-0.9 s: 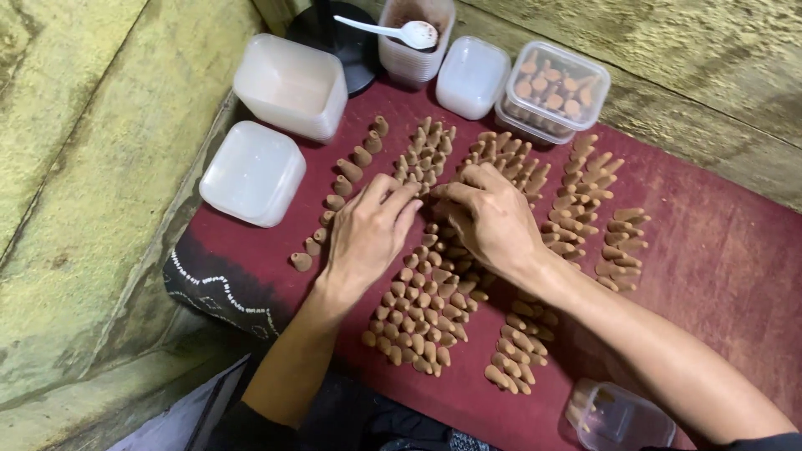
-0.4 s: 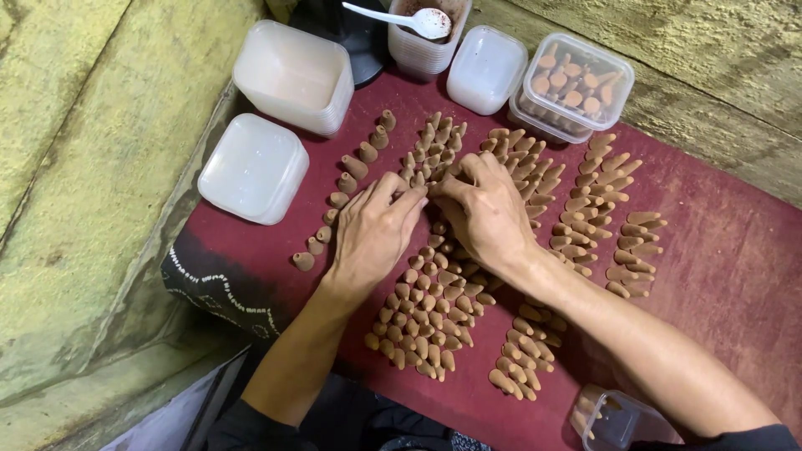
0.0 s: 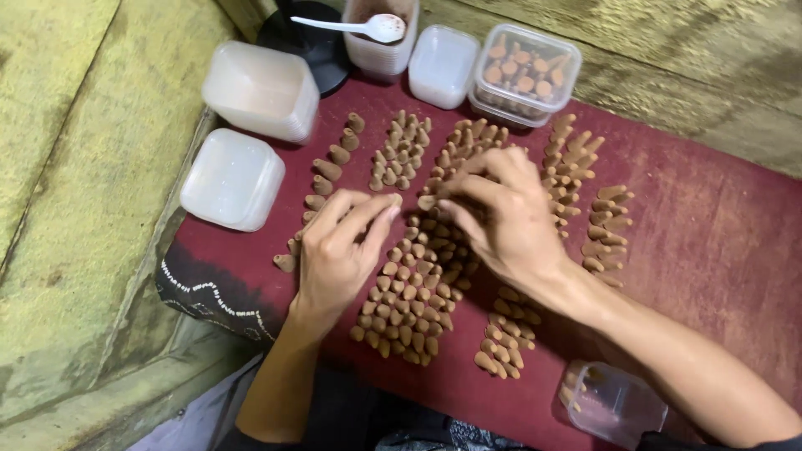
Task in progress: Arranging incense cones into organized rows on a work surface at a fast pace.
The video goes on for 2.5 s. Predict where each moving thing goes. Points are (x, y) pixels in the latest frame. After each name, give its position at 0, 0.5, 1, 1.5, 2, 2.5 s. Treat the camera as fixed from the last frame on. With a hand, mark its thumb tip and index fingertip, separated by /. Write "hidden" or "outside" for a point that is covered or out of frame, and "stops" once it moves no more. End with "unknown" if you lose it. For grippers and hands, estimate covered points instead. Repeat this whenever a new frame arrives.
small tan incense cone: (393, 200) (617, 395) (667, 418) (645, 416) hidden hidden
small tan incense cone: (427, 202) (665, 377) (671, 415) (639, 407) (622, 400) (619, 399)
left hand: (395, 206)/(397, 202) (618, 410)/(620, 398) (670, 434)/(665, 419) (651, 440)/(643, 423) (649, 440)/(636, 426) (637, 436)/(624, 409)
right hand: (445, 203)/(447, 199) (691, 391)/(700, 391) (681, 428)/(684, 426) (645, 422)/(647, 419) (627, 415)/(627, 411) (626, 416)/(624, 411)

